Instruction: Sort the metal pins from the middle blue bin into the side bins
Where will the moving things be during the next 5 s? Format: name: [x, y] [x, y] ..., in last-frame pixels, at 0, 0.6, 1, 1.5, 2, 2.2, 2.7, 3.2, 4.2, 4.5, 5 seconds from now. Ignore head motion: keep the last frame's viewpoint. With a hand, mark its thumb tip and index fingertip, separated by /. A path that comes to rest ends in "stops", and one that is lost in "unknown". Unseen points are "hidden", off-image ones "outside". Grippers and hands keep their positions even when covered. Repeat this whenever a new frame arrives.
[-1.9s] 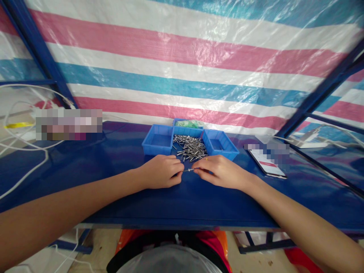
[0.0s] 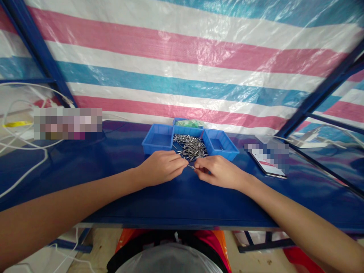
silver metal pin: [191, 167] [190, 168] [190, 172] [191, 171] [190, 172] [191, 174] [190, 169] [190, 169] [189, 170] [190, 169] [209, 144]
left hand: [184, 167]/[185, 166] [184, 168]/[182, 169] [185, 175]/[184, 175] [186, 176]/[182, 175] [186, 171]/[183, 171] [188, 175]/[185, 173] [185, 170]/[181, 170] [186, 172]/[182, 172] [186, 172]/[181, 171] [187, 171]/[181, 171] [181, 170]/[181, 169]
right hand: [199, 171]/[199, 174] [196, 174]/[198, 176] [196, 174]/[194, 174] [197, 172]/[195, 173] [197, 176]/[194, 178] [196, 177]/[194, 179] [198, 172]/[196, 174] [194, 175]/[192, 173] [194, 174]/[191, 173] [197, 172]/[193, 172] [215, 148]/[215, 149]

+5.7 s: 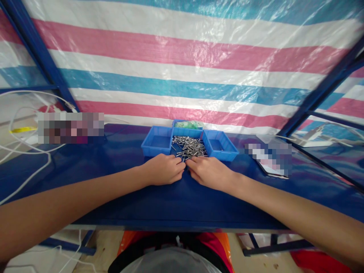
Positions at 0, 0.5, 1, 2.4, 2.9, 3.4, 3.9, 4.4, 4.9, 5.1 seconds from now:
silver metal pin: hidden hidden hidden [191, 162] [189, 172] stops
right hand: [192, 169]/[191, 168] [190, 169]/[185, 166] [191, 167]/[187, 166] [200, 166]/[197, 168] [199, 172]/[196, 175] [194, 174]/[191, 172] [195, 172]/[194, 174] stops

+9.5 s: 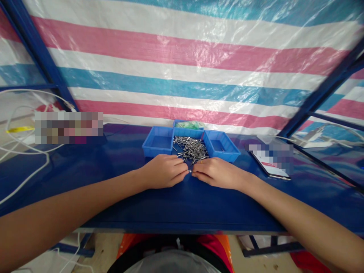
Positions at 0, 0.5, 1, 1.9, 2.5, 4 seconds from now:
left hand: [187, 173]/[182, 173] [187, 173]/[179, 175] [183, 172]/[177, 174] [186, 171]/[187, 172] [187, 179]/[189, 180] [188, 173]/[183, 173]

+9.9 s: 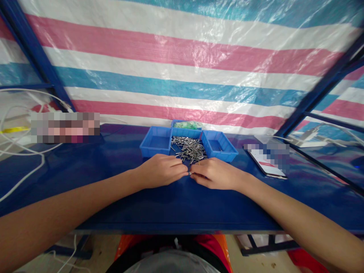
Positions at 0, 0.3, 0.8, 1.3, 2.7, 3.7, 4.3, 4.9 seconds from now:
left hand: [187, 174]/[182, 173] [187, 175]/[182, 174] [184, 170]/[178, 170] [183, 171]/[178, 172] [178, 171]/[175, 172] stops
right hand: [194, 177]/[197, 181] [194, 177]/[196, 180] [196, 172]/[195, 173] [193, 173]/[191, 170] [194, 169]/[185, 168] [192, 171]/[190, 171] [193, 170]/[190, 169] [195, 167]/[195, 168]

